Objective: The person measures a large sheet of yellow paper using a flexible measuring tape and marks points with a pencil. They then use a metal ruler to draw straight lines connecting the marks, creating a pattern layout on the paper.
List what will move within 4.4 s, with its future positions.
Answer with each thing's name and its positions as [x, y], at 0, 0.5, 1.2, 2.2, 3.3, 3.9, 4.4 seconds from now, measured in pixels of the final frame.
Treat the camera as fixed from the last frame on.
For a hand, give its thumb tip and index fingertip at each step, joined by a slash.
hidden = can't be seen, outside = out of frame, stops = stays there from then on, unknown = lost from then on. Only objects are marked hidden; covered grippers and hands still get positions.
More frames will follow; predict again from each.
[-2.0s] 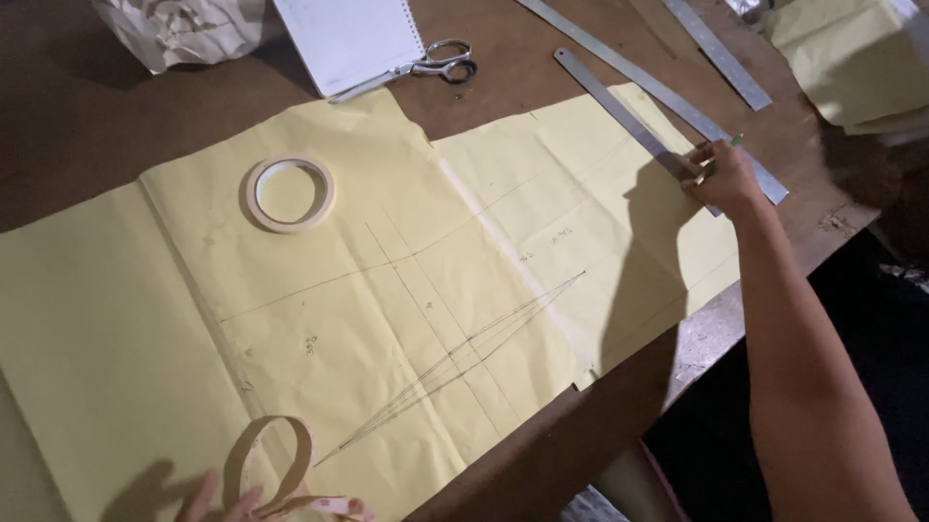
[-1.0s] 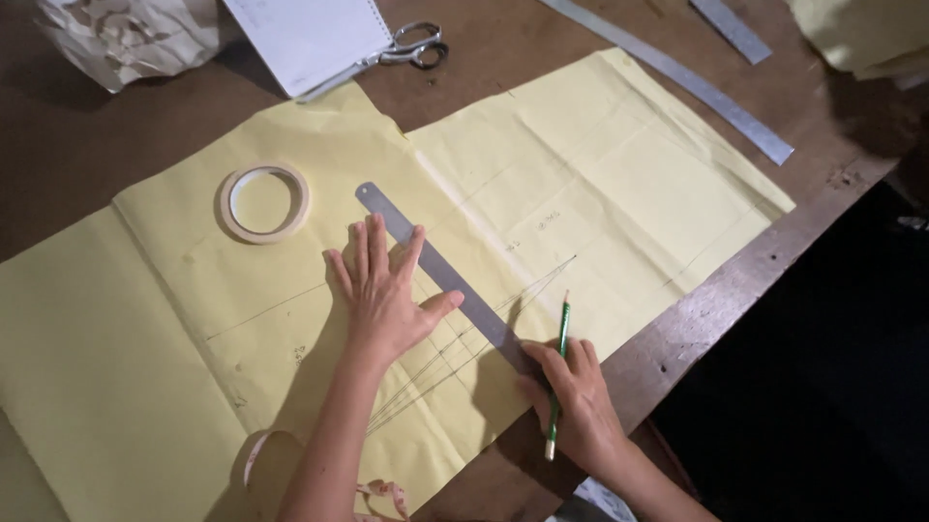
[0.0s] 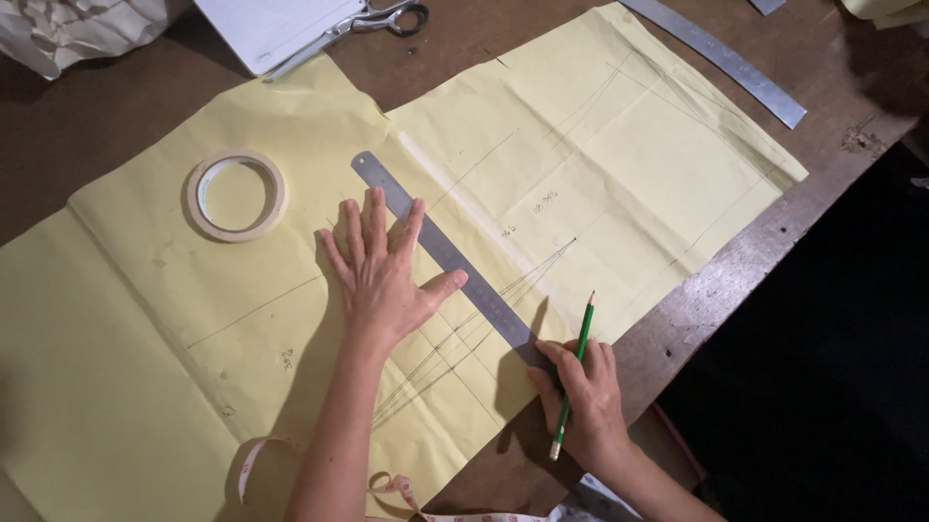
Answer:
green pencil: [573, 377] [573, 376] [574, 374] [575, 374] [547, 310] [516, 259] [619, 277]
left hand: [465, 274]/[417, 198] [464, 271]/[417, 197] [405, 239]/[402, 196] [399, 243]/[399, 197] [447, 284]/[391, 199] [438, 287]/[390, 199] [463, 279]/[391, 198]
right hand: [532, 368]/[540, 343] [532, 367]/[540, 343] [533, 367]/[542, 344] [534, 366]/[543, 341] [516, 297]/[505, 277] [475, 257]/[475, 254] [564, 283]/[567, 279]

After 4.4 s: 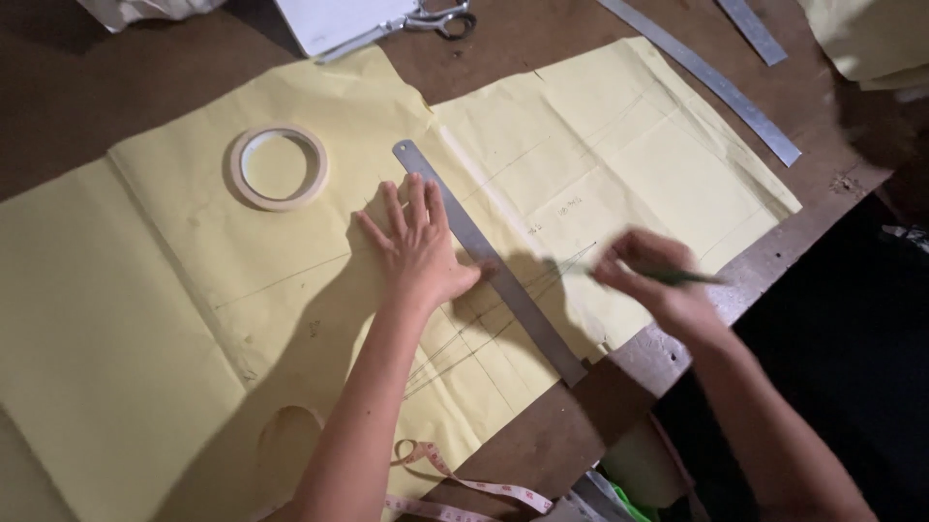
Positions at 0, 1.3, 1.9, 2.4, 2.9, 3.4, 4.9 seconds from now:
short straight steel ruler: [488, 261] [483, 257] [480, 256] [593, 165] [596, 177] stops
green pencil: [646, 274] [593, 341] [578, 330] [677, 239] [549, 395] [494, 424] outside
pink measuring tape: [418, 452] [418, 452] [418, 452] [300, 499] [291, 510] [303, 501] [268, 513]
left hand: [489, 269]/[428, 184] [472, 244]/[430, 233] [461, 409]/[460, 375] outside/[427, 475] [411, 479]/[406, 488] [390, 462]/[382, 445] outside
right hand: [593, 276]/[595, 273] [562, 362]/[565, 330] [555, 347]/[556, 332] [651, 244]/[648, 233] [526, 396]/[493, 370] [462, 457]/[448, 440] outside

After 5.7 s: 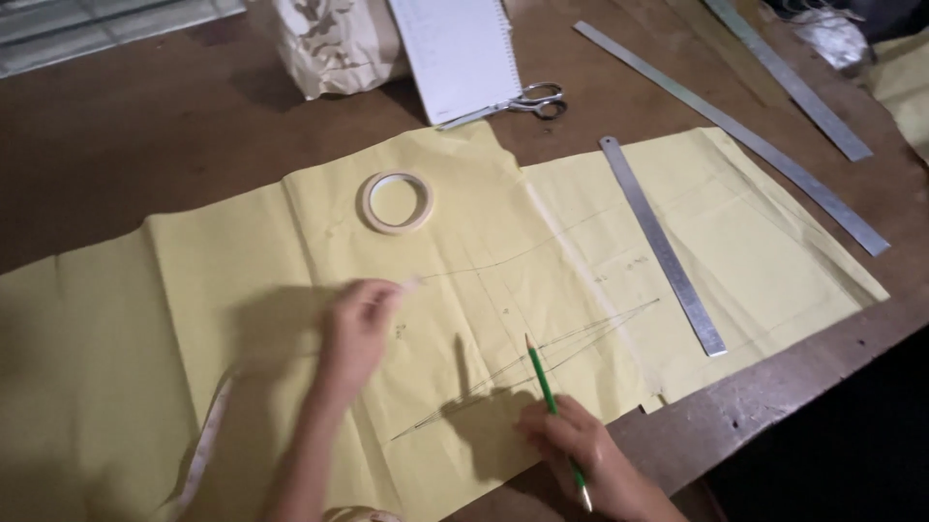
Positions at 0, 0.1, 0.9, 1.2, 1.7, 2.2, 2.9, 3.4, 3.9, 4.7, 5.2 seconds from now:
green pencil: [557, 421] [559, 394] [489, 299] [489, 299] [482, 284] [472, 259] [359, 298] [351, 291] [348, 488] outside outside
pink measuring tape: [221, 399] [230, 398] [257, 404] [261, 401] [350, 322] [306, 348] [291, 354] [296, 357] [271, 492] [319, 463] [339, 495]
left hand: [388, 294]/[396, 293] [425, 296]/[428, 301] [451, 282]/[448, 287] [453, 281]/[449, 285] [326, 336]/[323, 334] [274, 360]/[271, 364] [268, 363]/[267, 367] [271, 364]/[267, 370] [291, 447]/[294, 450] [321, 396]/[313, 347] [327, 391]/[311, 334]
right hand: [538, 434]/[517, 427] [549, 417]/[519, 395] [482, 345]/[469, 321] [483, 346]/[473, 322] [474, 338]/[462, 309] [459, 273]/[453, 262] [303, 298]/[301, 292] [318, 309]/[319, 315] [303, 444]/[274, 415] outside outside

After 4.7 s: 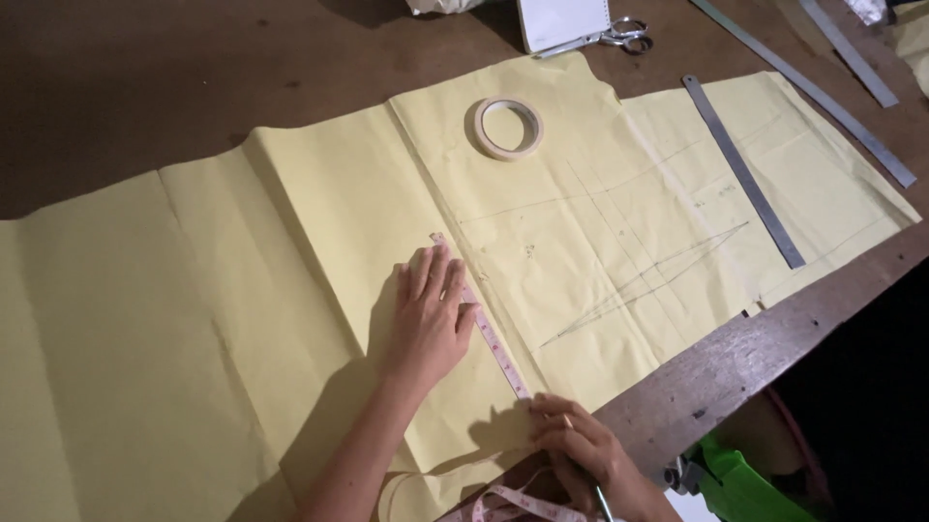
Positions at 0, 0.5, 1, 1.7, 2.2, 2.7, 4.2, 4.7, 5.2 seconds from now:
green pencil: [595, 489] outside outside [680, 435] [512, 191] [484, 214] [848, 139] [843, 126] [766, 224]
pink measuring tape: [502, 357] [525, 384] [530, 385] [527, 397] [520, 383] [517, 381] [483, 340] [384, 315] [308, 296]
left hand: [477, 304]/[461, 259] [486, 297]/[461, 245] [484, 297]/[462, 248] [487, 303]/[461, 248] [472, 315]/[456, 269] [470, 320]/[457, 274] [517, 410]/[477, 371] unknown
right hand: [554, 447]/[533, 447] [578, 500]/[563, 479] [578, 498]/[576, 485] [637, 403]/[614, 389] [454, 218]/[464, 217] [450, 222]/[453, 227] [832, 140]/[852, 117] [846, 126]/[853, 113] [745, 223]/[757, 197]

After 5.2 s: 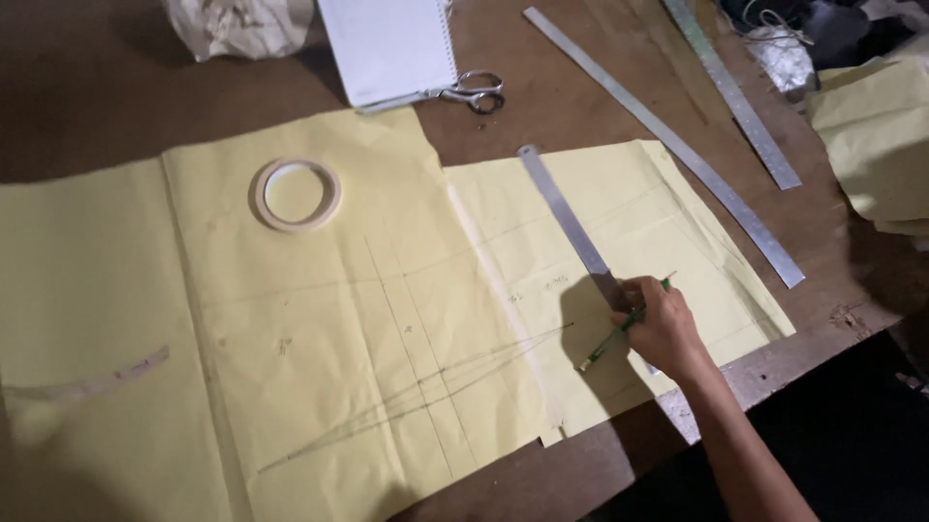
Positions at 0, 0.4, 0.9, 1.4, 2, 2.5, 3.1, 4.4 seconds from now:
short straight steel ruler: [591, 257] [561, 268] [515, 318] [516, 314] [513, 306] stops
green pencil: [626, 322] [622, 330] [632, 225] [511, 215] [503, 219] [500, 227] [494, 231] [575, 259]
right hand: [601, 319]/[622, 289] [606, 323]/[606, 305] [577, 232]/[551, 246] [465, 243]/[460, 241] [454, 246]/[471, 259] [460, 242]/[474, 247] [459, 246]/[469, 252] [523, 271]/[526, 277]

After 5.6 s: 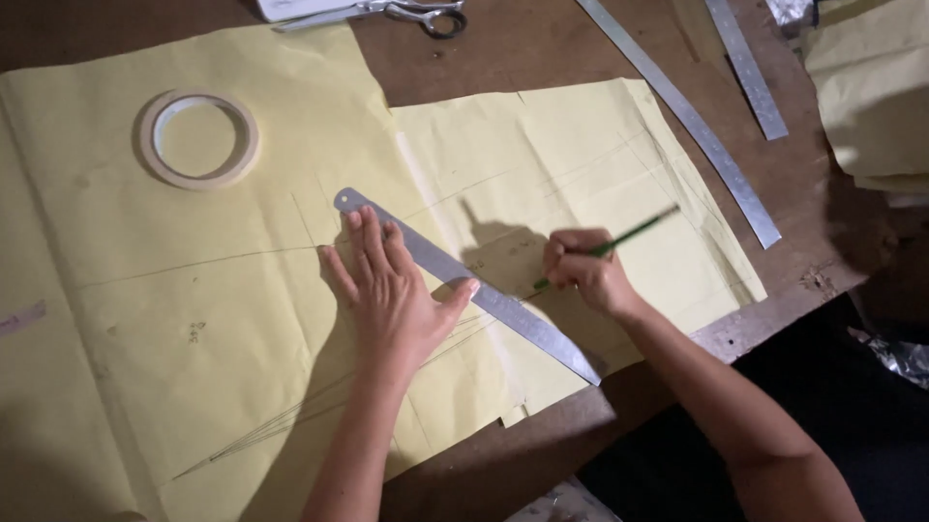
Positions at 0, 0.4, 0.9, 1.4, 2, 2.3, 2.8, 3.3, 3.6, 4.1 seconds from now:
short straight steel ruler: [464, 284] [466, 288] [466, 289] [481, 285] [479, 286] [481, 286] [483, 283] [488, 286] [475, 264] [530, 210]
green pencil: [608, 246] [605, 279] [604, 282] [606, 301] [606, 300] [601, 292] [536, 234] [439, 168] [531, 329] [628, 274]
left hand: [475, 287]/[387, 227] [472, 292]/[388, 229] [472, 295]/[389, 229] [483, 282]/[406, 208] [483, 278]/[424, 205] [484, 277]/[427, 209] [493, 274]/[409, 206] [480, 276]/[409, 216] [480, 267]/[406, 198] [454, 252]/[385, 202]
right hand: [546, 271]/[549, 278] [550, 294]/[543, 292] [548, 296]/[543, 296] [546, 298]/[545, 306] [544, 297]/[551, 312] [552, 298]/[547, 307] [514, 273]/[518, 283] [397, 158]/[404, 165] [501, 296]/[500, 269] [619, 244]/[602, 239]

